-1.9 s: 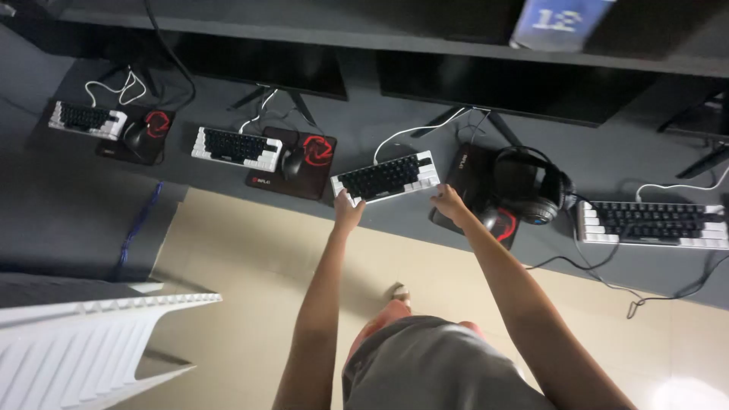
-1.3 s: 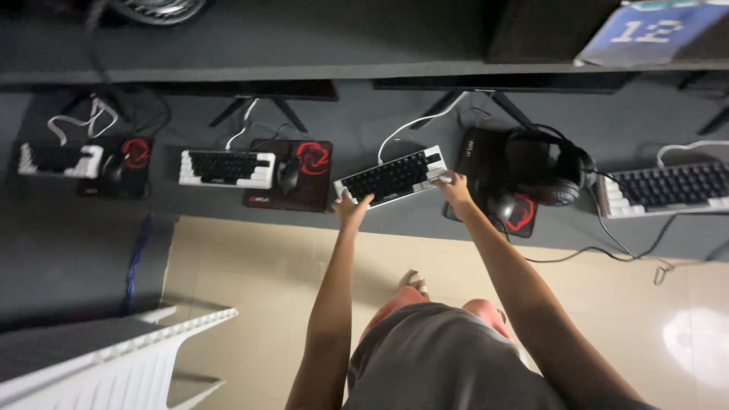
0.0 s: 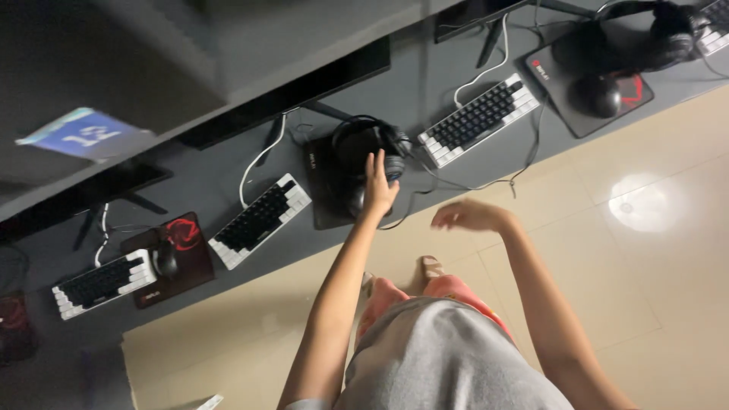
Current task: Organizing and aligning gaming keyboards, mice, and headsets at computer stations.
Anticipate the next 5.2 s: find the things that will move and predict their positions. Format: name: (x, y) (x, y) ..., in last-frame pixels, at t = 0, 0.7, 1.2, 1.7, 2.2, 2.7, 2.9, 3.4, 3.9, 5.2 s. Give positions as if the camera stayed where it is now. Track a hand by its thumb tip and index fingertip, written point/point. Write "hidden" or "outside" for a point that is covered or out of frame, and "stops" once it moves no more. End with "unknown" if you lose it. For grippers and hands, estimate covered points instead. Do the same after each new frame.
black headset with microphone: (370, 148) (394, 132) (462, 99) (468, 95) stops
black mouse pad with red logo: (339, 186) (339, 186) (339, 186) (339, 186) (340, 182) (348, 181) (361, 179) (366, 178) (376, 157) (372, 162)
left hand: (397, 181)/(380, 150) (400, 178)/(397, 155) (413, 156)/(415, 140) (331, 178)/(330, 173) (326, 224)/(309, 217) (343, 223)/(346, 229) (385, 223)/(386, 227) (384, 216)/(386, 221) (349, 189)/(334, 181) (347, 207)/(342, 203)
right hand: (448, 225)/(435, 224) (409, 151)/(425, 123) (466, 108)/(490, 109) (426, 183)/(423, 165) (385, 206)/(389, 193) (397, 201)/(395, 204) (420, 177)/(419, 183) (409, 191)/(413, 194) (429, 171)/(434, 158) (430, 173)/(429, 156)

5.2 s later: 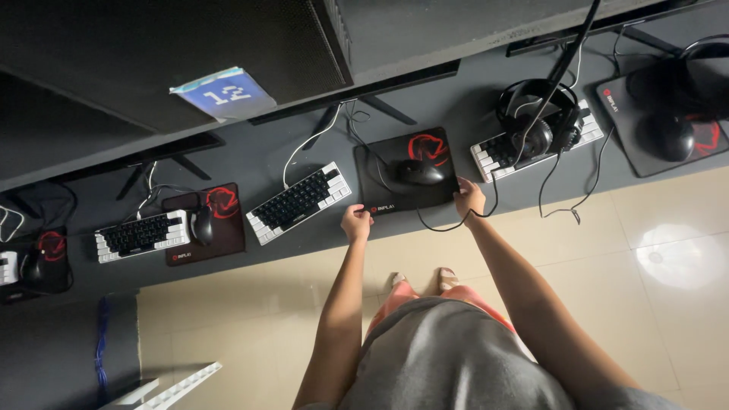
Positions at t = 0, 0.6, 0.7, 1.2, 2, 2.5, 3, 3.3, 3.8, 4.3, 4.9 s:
black and white keyboard: (298, 203) (298, 203) (298, 203) (298, 203) (284, 212) (290, 207) (296, 198) (293, 192) (263, 174) stops
black mouse pad with red logo: (407, 172) (402, 174) (402, 174) (368, 181) (368, 181) (368, 181) (368, 181) (368, 181) (368, 181) (353, 161) (346, 156)
left hand: (367, 211)/(363, 205) (365, 213)/(362, 209) (365, 214)/(361, 209) (332, 217)/(332, 213) (293, 223)/(264, 226) (288, 224)/(275, 215) (292, 217)/(280, 204) (289, 216)/(278, 203) (333, 216)/(329, 210) (348, 207)/(344, 203) (344, 203)/(345, 202)
right hand: (456, 193)/(458, 176) (455, 195)/(456, 178) (456, 196)/(457, 179) (407, 226)/(407, 225) (357, 187)/(360, 180) (376, 189)/(378, 186) (387, 187)/(386, 182) (383, 189)/(383, 178) (401, 206)/(398, 193) (408, 195)/(406, 192) (408, 191)/(407, 190)

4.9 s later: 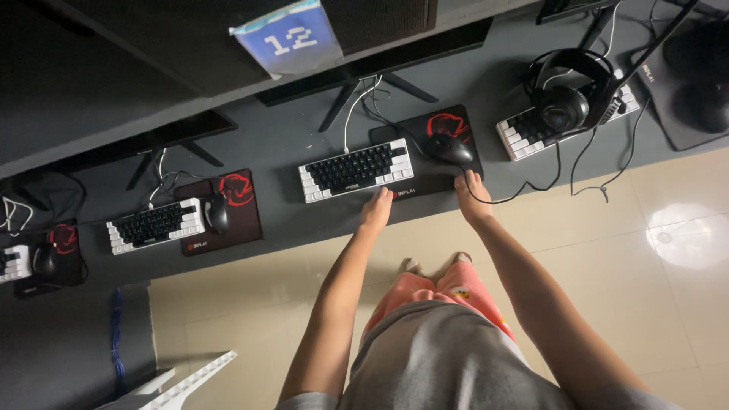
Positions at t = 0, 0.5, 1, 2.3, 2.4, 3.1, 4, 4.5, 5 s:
black mouse pad with red logo: (426, 153) (446, 150) stops
black wired mouse: (450, 149) (438, 151) (426, 152) (417, 161) (417, 161) (417, 161) (446, 143) (457, 154) (457, 160)
left hand: (389, 199)/(390, 198) (384, 206)/(386, 203) (389, 216)/(390, 209) (420, 209)/(420, 205) (416, 194)/(418, 193) (390, 207)/(397, 209) (455, 206)/(457, 192) (478, 203)/(485, 199) (463, 210)/(471, 205)
right hand: (459, 186)/(459, 185) (440, 170)/(439, 138) (425, 171)/(439, 141) (471, 176)/(462, 172) (461, 180)/(449, 177) (423, 183)/(421, 167) (442, 141)/(444, 127) (443, 177)/(439, 147) (446, 152)/(456, 134)

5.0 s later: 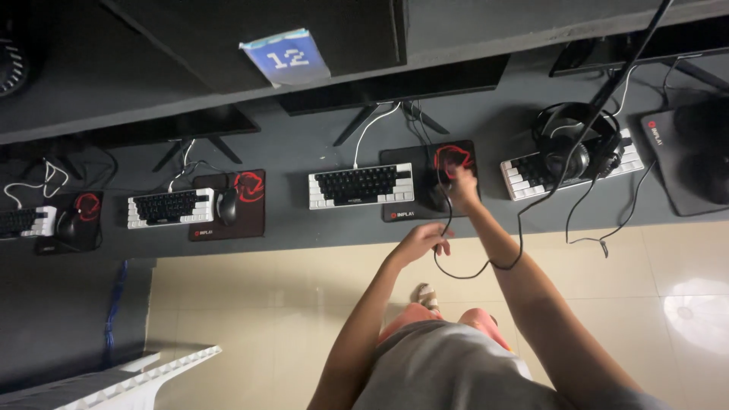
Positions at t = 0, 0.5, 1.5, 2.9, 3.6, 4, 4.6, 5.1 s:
black wired mouse: (444, 191) (466, 175) (441, 175) (434, 180) (448, 194) stops
left hand: (444, 240)/(452, 236) (435, 239)/(446, 234) (463, 237)/(464, 237) (434, 182)/(432, 176) (438, 164)/(435, 153) (423, 175)/(417, 165) (399, 213)/(393, 203) (391, 200)/(385, 198)
right hand: (440, 180)/(452, 165) (454, 181)/(474, 162) (426, 198)/(437, 165) (478, 182)/(471, 179) (465, 199)/(453, 198) (506, 174)/(495, 169) (453, 229)/(449, 226) (472, 193)/(490, 190)

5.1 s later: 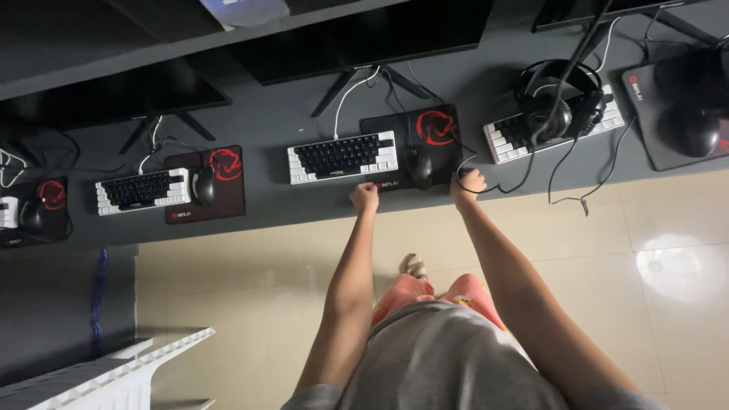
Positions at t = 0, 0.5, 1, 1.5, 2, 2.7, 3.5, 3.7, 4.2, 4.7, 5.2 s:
black and white keyboard: (342, 157) (342, 157) (342, 157) (342, 157) (342, 157) (330, 159) (320, 159) (128, 216) stops
black mouse pad with red logo: (411, 148) (412, 151) (406, 147) (404, 152) (404, 152) (404, 152) (404, 152) (404, 152) (393, 155) (185, 209) (185, 209)
black wired mouse: (418, 165) (418, 165) (418, 165) (405, 154) (397, 147) (376, 153) stops
left hand: (373, 182)/(367, 181) (370, 186)/(365, 181) (367, 187)/(362, 183) (366, 189)/(365, 187) (366, 191)/(367, 190) (314, 177)/(289, 174) (312, 185)/(289, 186) (348, 196)/(343, 190) (388, 214)/(387, 193) (385, 224)/(381, 201) (418, 199)/(420, 195)
right hand: (454, 171)/(472, 167) (454, 178)/(468, 169) (452, 179)/(463, 172) (409, 184)/(406, 149) (408, 177)/(410, 142) (386, 189)/(398, 160) (380, 186)/(389, 164) (428, 182)/(425, 170) (450, 178)/(457, 169) (436, 185)/(440, 174) (431, 209)/(428, 202)

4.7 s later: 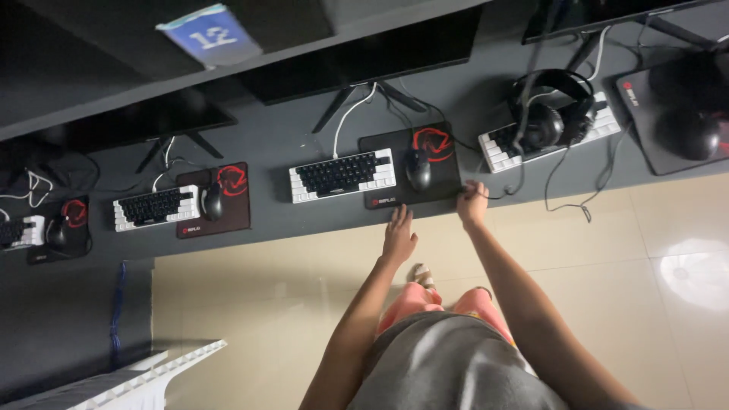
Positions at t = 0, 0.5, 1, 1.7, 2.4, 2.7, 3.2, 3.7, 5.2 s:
black headset with microphone: (552, 110) (552, 110) (552, 110) (382, 122) (520, 181) (578, 169) outside outside hidden
left hand: (414, 234)/(409, 210) (449, 208)/(450, 205) (401, 158)/(382, 137) (401, 173)/(366, 144) (492, 238)/(443, 185) (501, 220)/(441, 175) outside outside (392, 151)/(395, 148)
right hand: (464, 195)/(468, 183) (461, 219)/(457, 212) (432, 161)/(449, 132) (404, 171)/(413, 136) (496, 234)/(534, 205) (513, 218)/(580, 198) outside outside (437, 186)/(440, 165)

